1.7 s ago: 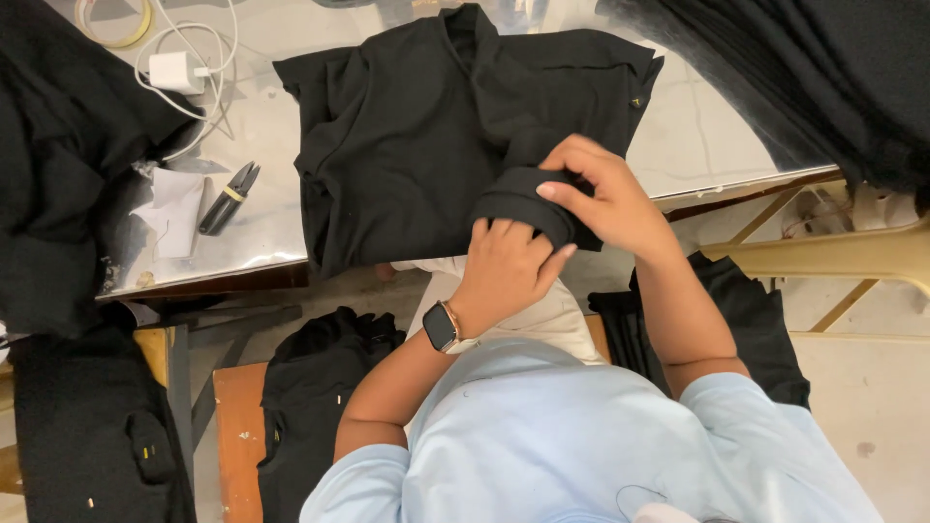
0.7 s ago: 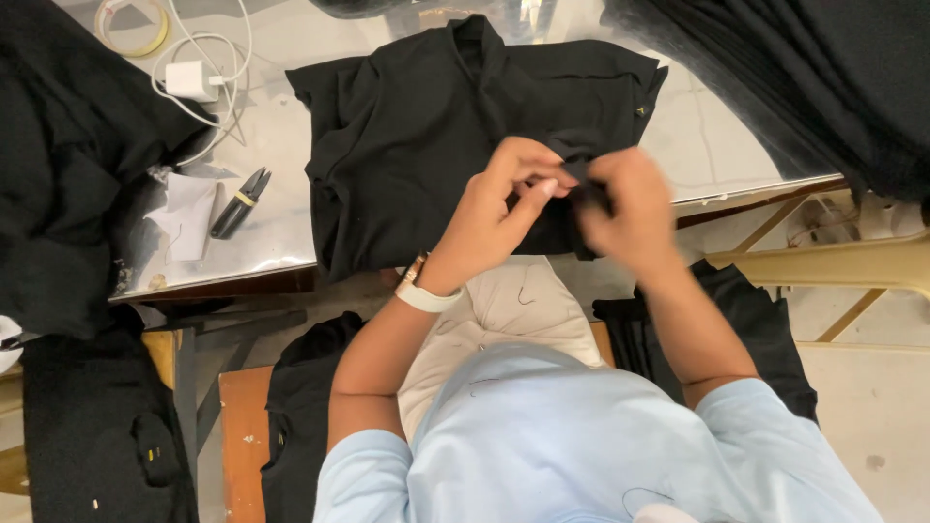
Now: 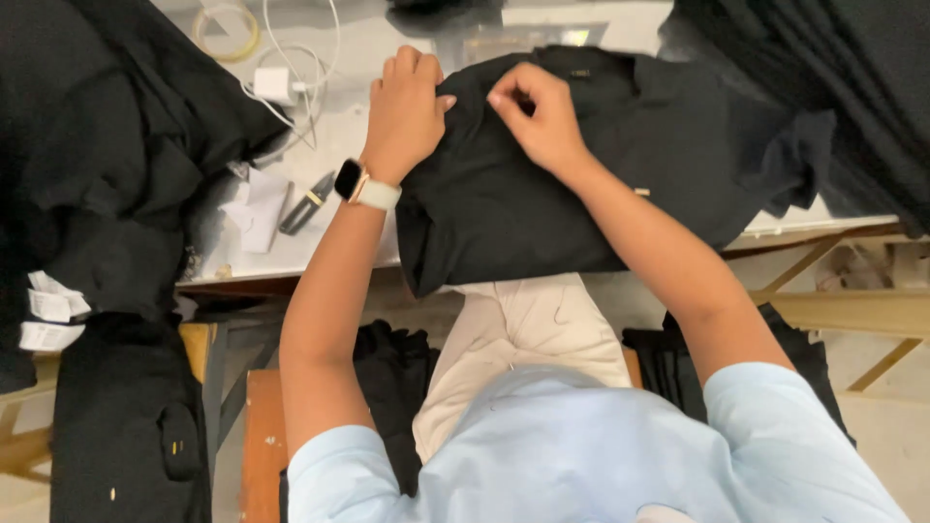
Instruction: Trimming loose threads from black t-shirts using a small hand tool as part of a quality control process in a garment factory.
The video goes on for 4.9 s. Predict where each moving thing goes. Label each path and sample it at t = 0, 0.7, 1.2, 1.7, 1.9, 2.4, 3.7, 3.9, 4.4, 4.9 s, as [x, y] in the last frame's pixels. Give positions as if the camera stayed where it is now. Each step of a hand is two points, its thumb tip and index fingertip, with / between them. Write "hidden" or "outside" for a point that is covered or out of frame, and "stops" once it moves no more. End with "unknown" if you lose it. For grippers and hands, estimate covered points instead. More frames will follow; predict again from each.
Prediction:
black t-shirt: [596, 153] [553, 171] [544, 148] [570, 166] [584, 159] [585, 162] [580, 166] [585, 166] stops
black thread snips with yellow band: [308, 202] [308, 202] [308, 202] [308, 202] [308, 202] [308, 202] [308, 202] [308, 202] [325, 202] [532, 208]
left hand: [447, 98]/[430, 87] [414, 137]/[370, 86] [293, 63]/[295, 18] [523, 140]/[520, 111] [550, 130]/[553, 106] [546, 129]/[554, 131] [576, 237]/[578, 228] [538, 220]/[542, 223] [330, 220]/[308, 212] [530, 219]/[525, 193]
right hand: [494, 99]/[498, 107] [464, 126]/[483, 57] [448, 169]/[479, 73] [625, 144]/[627, 136] [597, 226]/[573, 207] [629, 198]/[614, 210] [571, 257]/[601, 203] [577, 246]/[605, 196] [586, 242]/[579, 241] [570, 221]/[570, 216]

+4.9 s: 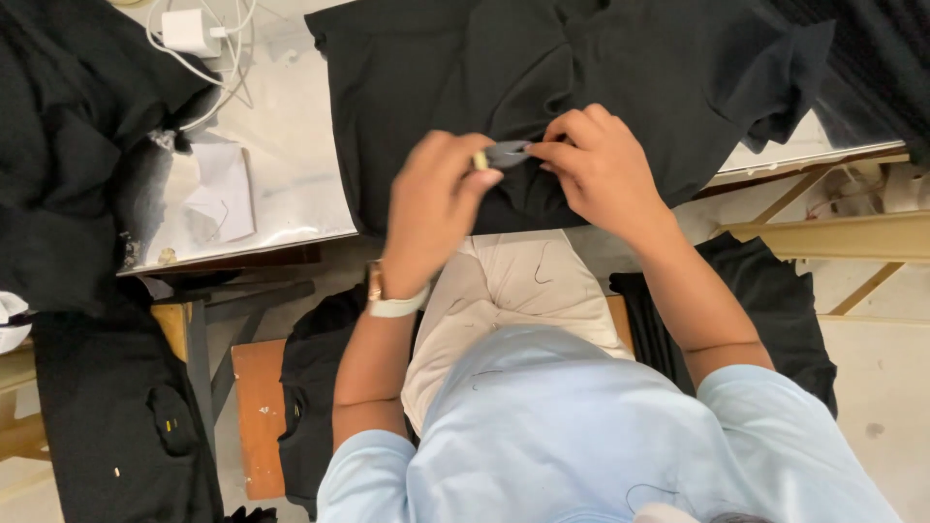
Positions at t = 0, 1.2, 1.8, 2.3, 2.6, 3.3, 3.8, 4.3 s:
black t-shirt: [559, 94] [554, 98] [550, 103] [545, 111] [544, 114] [545, 109] [548, 112] [553, 107]
black thread snips with yellow band: [494, 155] [521, 159] [532, 155] [478, 166] [467, 165] [452, 166] [442, 189] [485, 228]
left hand: [493, 169]/[486, 138] [548, 191]/[509, 163] [537, 164]/[513, 164] [486, 175]/[477, 176] [471, 170]/[474, 175] [455, 172]/[464, 182] [486, 188]/[461, 185] [502, 210]/[491, 219]
right hand: [542, 166]/[541, 160] [570, 142]/[560, 154] [605, 124]/[597, 136] [693, 158]/[657, 181] [523, 215]/[529, 192] [568, 198]/[555, 181] [591, 230]/[580, 219] [598, 170]/[605, 150]

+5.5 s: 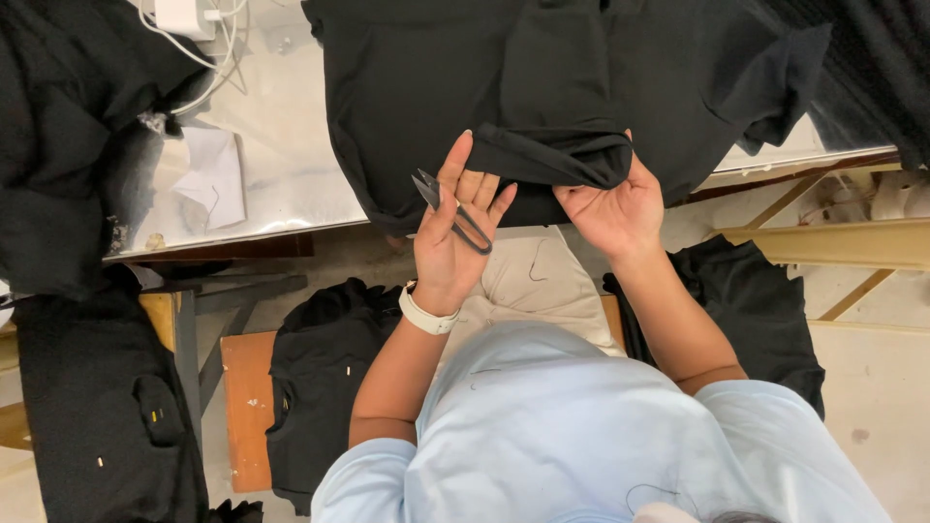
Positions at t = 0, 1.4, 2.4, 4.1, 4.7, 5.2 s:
black t-shirt: [552, 94] [550, 94] [553, 90] [536, 117] [546, 59] [533, 74]
black thread snips with yellow band: [452, 212] [472, 152] [457, 145] [137, 131] [344, 180] [408, 195]
left hand: [444, 191]/[464, 144] [498, 148]/[465, 176] [490, 126]/[489, 157] [216, 88]/[128, 52] [289, 13]/outside [447, 204]/[416, 176]
right hand: [627, 137]/[608, 139] [602, 148]/[606, 94] [511, 205]/[531, 211] unknown

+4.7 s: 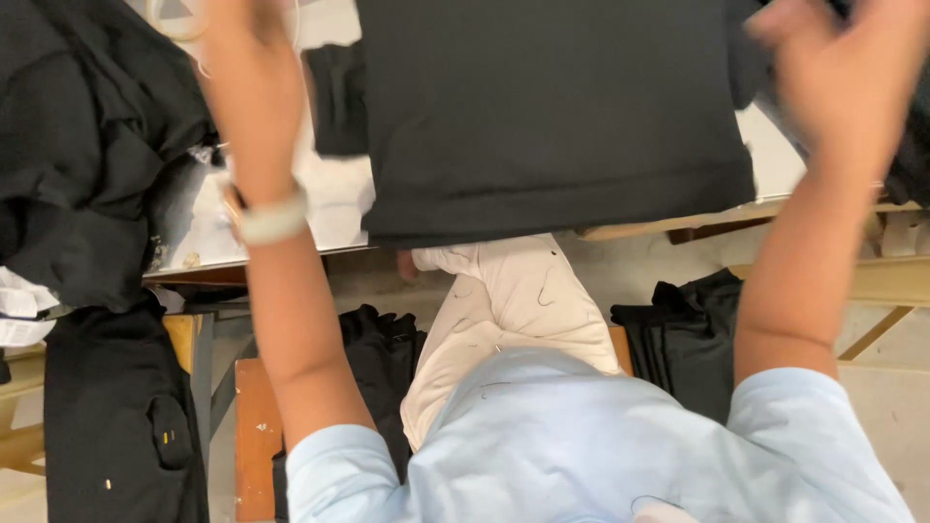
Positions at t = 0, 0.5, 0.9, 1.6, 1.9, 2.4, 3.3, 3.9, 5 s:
black t-shirt: [552, 109] [541, 121] [548, 124] [542, 120] [539, 116] [536, 126] [541, 129] stops
black thread snips with yellow band: [374, 209] [427, 226] [414, 239] [453, 198] [441, 209] [436, 196] [426, 200] [435, 224] [490, 203]
left hand: [336, 71]/[345, 46] [463, 234]/[435, 209] [411, 237]/[413, 209] [447, 200]/[459, 183] [464, 232]/[451, 196] [438, 199]/[428, 215] [432, 199]/[421, 200] [438, 222]/[440, 225] [490, 220]/[483, 199]

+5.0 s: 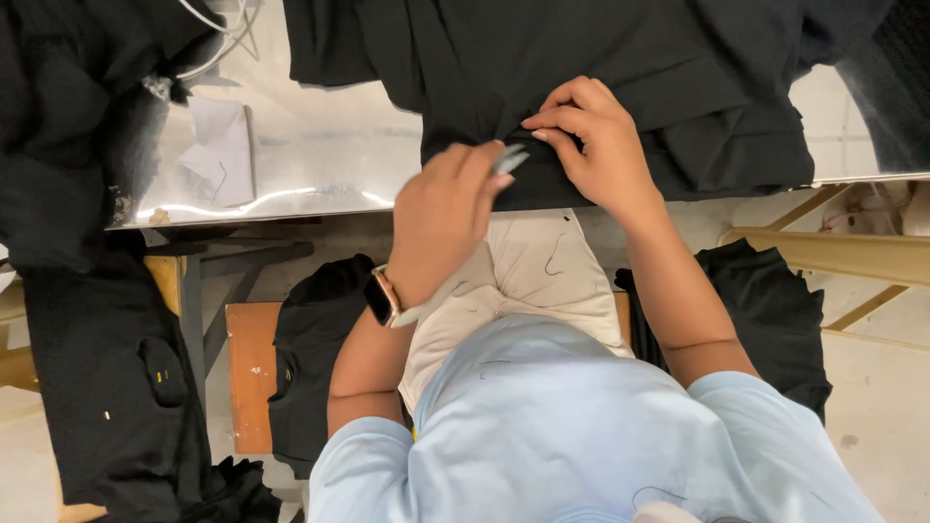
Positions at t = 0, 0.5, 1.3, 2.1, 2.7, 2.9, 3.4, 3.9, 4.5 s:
black t-shirt: [581, 73] [584, 74] [569, 95] [581, 92] [573, 101] [579, 115] [581, 104] [568, 100] [571, 104]
black thread snips with yellow band: [507, 160] [507, 149] [279, 173] [344, 150] [314, 159] [327, 152] [296, 187] [296, 157] [264, 180]
left hand: [506, 180]/[499, 154] [503, 152]/[486, 162] [308, 171]/[298, 156] [396, 142]/[356, 118] [367, 153]/[337, 145] [356, 158]/[340, 175] [326, 199]/[292, 179] [327, 159]/[305, 150] [390, 167]/[361, 166]
right hand: [540, 125]/[523, 125] [539, 123]/[523, 121] [842, 166]/[820, 130] [836, 140]/[825, 129] [762, 146]/[788, 149] [811, 149]/[805, 128] [838, 175]/[849, 181] [765, 199]/[836, 178] [767, 205]/[817, 188]

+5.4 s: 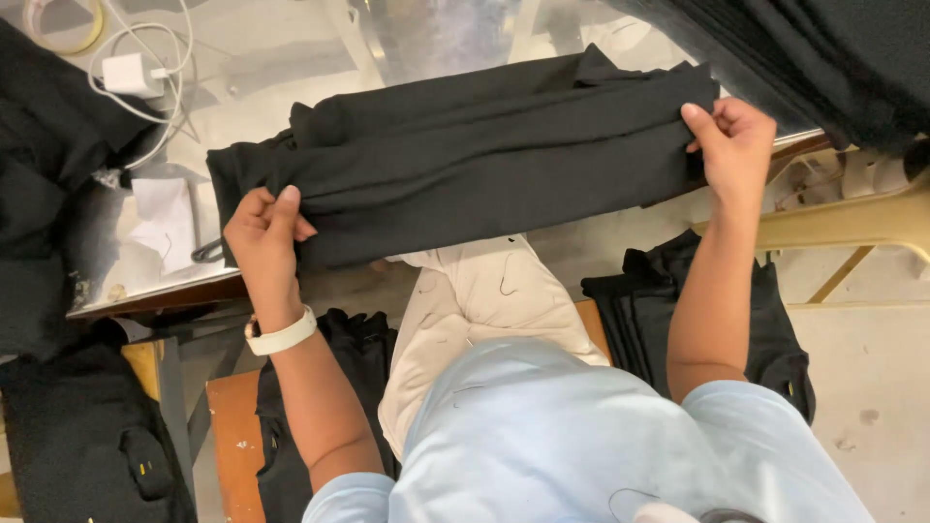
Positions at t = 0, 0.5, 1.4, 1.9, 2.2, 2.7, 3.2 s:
black t-shirt: [487, 157] [473, 155] [481, 155] [463, 166] [460, 167] [454, 162] [448, 161]
left hand: [289, 190]/[276, 226] [284, 177]/[286, 187] [298, 174]/[283, 204] [382, 194]/[383, 206] [383, 200]/[389, 213] [351, 200]/[369, 212] [410, 197]/[389, 192]
right hand: [692, 102]/[707, 133] [683, 96]/[704, 119] [690, 78]/[709, 77] [424, 144]/[437, 152] [420, 151]/[438, 151] [437, 139]/[456, 134] [426, 155]/[446, 145]

